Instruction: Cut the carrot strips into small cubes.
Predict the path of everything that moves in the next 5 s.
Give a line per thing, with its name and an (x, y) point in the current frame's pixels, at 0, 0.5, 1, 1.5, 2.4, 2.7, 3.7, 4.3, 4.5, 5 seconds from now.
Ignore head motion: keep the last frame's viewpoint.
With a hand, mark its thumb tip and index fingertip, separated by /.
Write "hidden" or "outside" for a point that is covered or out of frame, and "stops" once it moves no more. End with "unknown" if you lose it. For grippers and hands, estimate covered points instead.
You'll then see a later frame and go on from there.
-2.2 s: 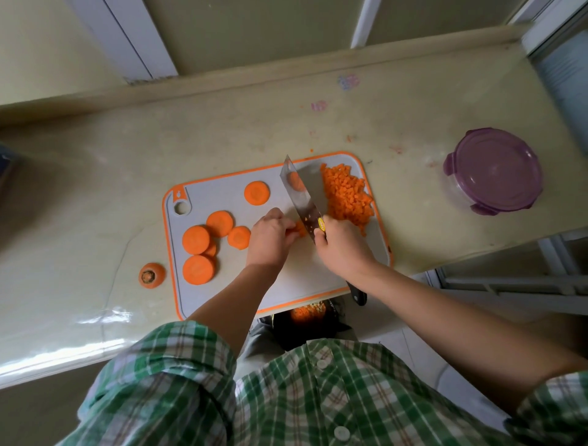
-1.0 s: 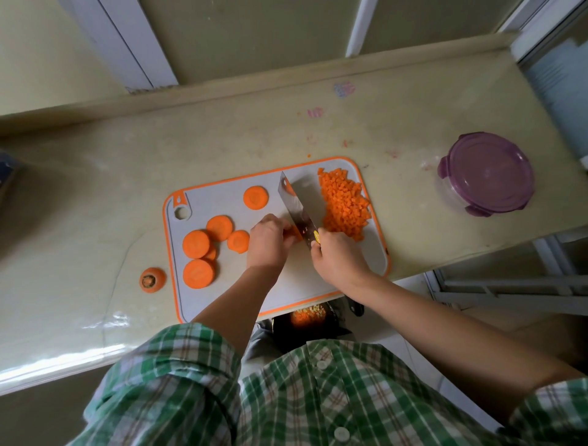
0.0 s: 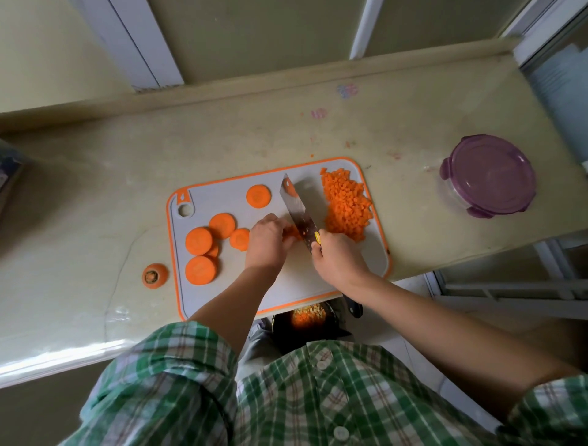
cleaver with black handle: (302, 216) (300, 215) (301, 217) (297, 217) (297, 223) (295, 222) (293, 225) (291, 225) (289, 227) (306, 217)
small bunch of carrot strips: (292, 234) (293, 233) (290, 235) (292, 234) (300, 233) (299, 233) (301, 232) (303, 230) (303, 231) (309, 230)
left hand: (293, 236)/(289, 231) (296, 235)/(290, 231) (290, 236)/(288, 231) (292, 238)/(288, 233) (285, 236)/(286, 236) (284, 235)/(285, 234) (281, 239)/(286, 237) (274, 243)/(282, 239) (274, 243)/(282, 238) (275, 240)/(275, 237)
right hand: (315, 237)/(319, 242) (310, 240)/(314, 246) (312, 240)/(317, 246) (308, 242)/(313, 248) (307, 247)/(311, 251) (307, 246)/(310, 250) (304, 250)/(309, 255) (303, 250)/(308, 255) (302, 252)/(307, 257) (316, 242)/(322, 251)

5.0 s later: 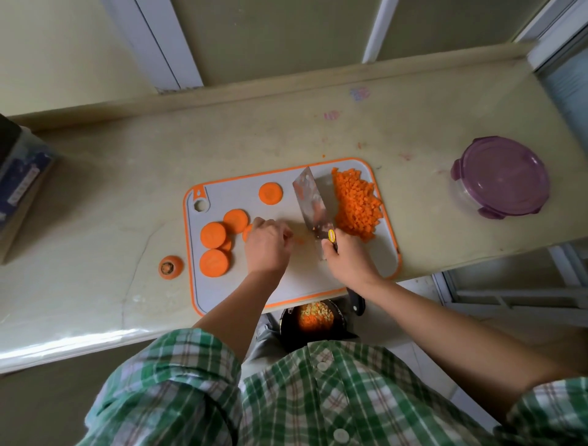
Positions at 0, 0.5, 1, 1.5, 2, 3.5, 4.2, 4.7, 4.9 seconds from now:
cleaver with black handle: (317, 213) (338, 226) (315, 233) (330, 221) (329, 201) (325, 206) (323, 219) (317, 213) (316, 214)
small bunch of carrot strips: (320, 226) (326, 224) (333, 222) hidden hidden hidden hidden hidden hidden
round carrot slice: (236, 221) (236, 221) (235, 221) (253, 208) (268, 195) (287, 217) (301, 232) stops
round carrot slice: (270, 193) (270, 193) (270, 193) (270, 193) (274, 195) (289, 217) (303, 232) stops
left hand: (286, 235)/(286, 233) (255, 248)/(259, 232) (249, 247)/(245, 232) (259, 225)/(260, 211) (266, 199)/(266, 174) (294, 221)/(282, 198) (296, 237)/(291, 221) (295, 230)/(292, 223) (295, 230)/(293, 225)
right hand: (326, 238)/(332, 246) (344, 245)/(351, 254) (322, 253)/(331, 264) (337, 239)/(343, 249) (336, 221)/(344, 233) (333, 226)/(341, 239) (334, 242)/(344, 249) (334, 232)/(341, 240) (332, 234)/(337, 239)

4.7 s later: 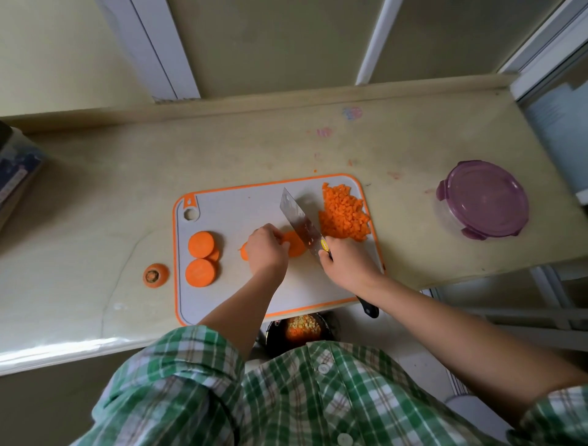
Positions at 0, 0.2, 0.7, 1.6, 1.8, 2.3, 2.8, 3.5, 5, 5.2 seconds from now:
cleaver with black handle: (306, 227) (305, 228) (302, 226) (297, 228) (296, 226) (300, 222) (294, 229) (297, 223) (290, 235) (288, 234)
left hand: (284, 243)/(281, 236) (284, 242)/(282, 237) (283, 244)/(282, 238) (285, 246)/(283, 239) (285, 246)/(284, 239) (286, 242)/(282, 240) (285, 245)/(282, 243) (280, 243)/(279, 243) (279, 247)/(281, 251) (279, 246)/(280, 248)
right hand: (321, 246)/(328, 254) (320, 248)/(324, 253) (315, 249)/(321, 258) (311, 248)/(315, 254) (310, 249)/(314, 256) (313, 242)/(320, 251) (309, 249)/(313, 256) (311, 243)/(318, 253) (306, 255)/(312, 260) (304, 253)/(309, 257)

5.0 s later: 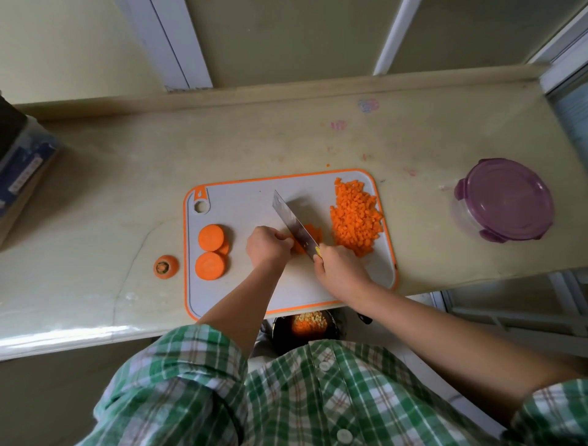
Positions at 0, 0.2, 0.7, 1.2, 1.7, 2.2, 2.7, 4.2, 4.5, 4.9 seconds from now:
cleaver with black handle: (300, 231) (298, 230) (298, 232) (300, 226) (297, 234) (294, 231) (357, 202) (333, 227) (329, 228) (335, 227)
left hand: (289, 243)/(290, 247) (289, 241)/(290, 243) (290, 242)/(288, 238) (289, 242)/(290, 246) (289, 246)/(292, 248) (288, 244)/(290, 246) (295, 247)/(329, 220) (313, 254)/(297, 218) (304, 253)/(300, 221) (304, 245)/(300, 237)
right hand: (316, 252)/(322, 257) (314, 250)/(319, 255) (314, 253)/(317, 256) (315, 250)/(321, 257) (314, 254)/(320, 257) (310, 253)/(316, 258) (361, 223)/(364, 236) (341, 247)/(351, 258) (336, 250)/(343, 260) (342, 251)/(353, 263)

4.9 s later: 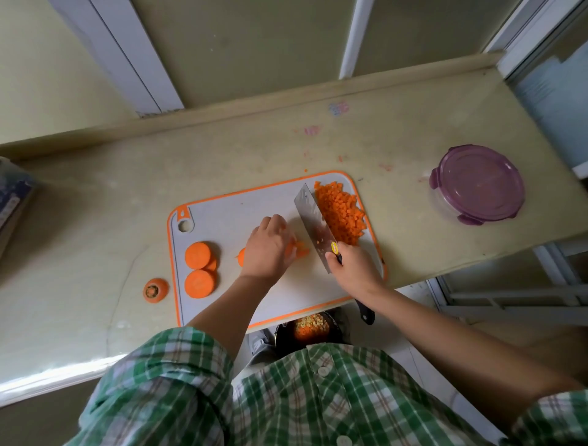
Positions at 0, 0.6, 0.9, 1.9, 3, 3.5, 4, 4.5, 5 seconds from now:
cleaver with black handle: (318, 230) (306, 234) (305, 233) (307, 234) (305, 234) (300, 236) (296, 230) stops
round carrot slice: (296, 248) (288, 246) stops
left hand: (291, 251)/(286, 244) (295, 261)/(280, 232) (278, 262)/(267, 241) (284, 263)/(284, 264) (290, 262)/(281, 229) (288, 259)/(285, 232) (291, 265)/(280, 242) (283, 264)/(281, 248) (280, 255)/(280, 246)
right hand: (328, 252)/(339, 263) (320, 260)/(326, 266) (319, 259)/(323, 266) (322, 259)/(328, 267) (320, 256)/(325, 262) (314, 261)/(320, 267) (311, 254)/(318, 260) (308, 255)/(313, 260) (309, 256)/(312, 261)

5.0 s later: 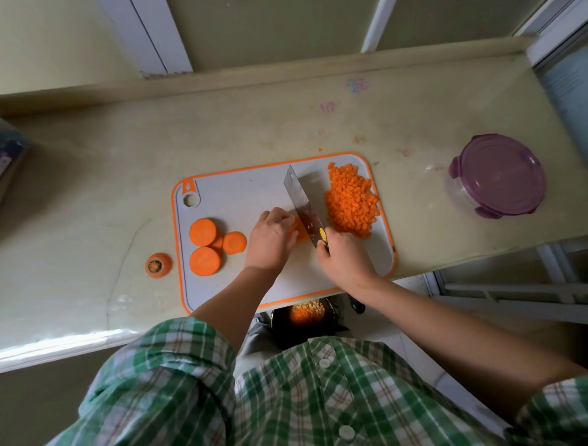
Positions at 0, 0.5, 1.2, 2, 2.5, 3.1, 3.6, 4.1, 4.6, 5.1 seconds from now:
cleaver with black handle: (307, 211) (305, 215) (307, 210) (298, 215) (298, 212) (294, 215) (298, 209) (292, 215) stops
left hand: (290, 236)/(290, 228) (286, 240)/(291, 232) (286, 237)/(290, 224) (289, 244)/(290, 239) (284, 236)/(288, 222) (286, 234)/(286, 229) (287, 234)/(284, 218) (285, 235)/(285, 233) (286, 233)/(287, 227) (280, 234)/(282, 234)
right hand: (321, 239)/(324, 245) (320, 241)/(323, 247) (319, 237)/(323, 243) (313, 244)/(316, 250) (313, 238)/(317, 245) (310, 242)/(311, 249) (314, 236)/(319, 243) (310, 241)/(312, 249) stops

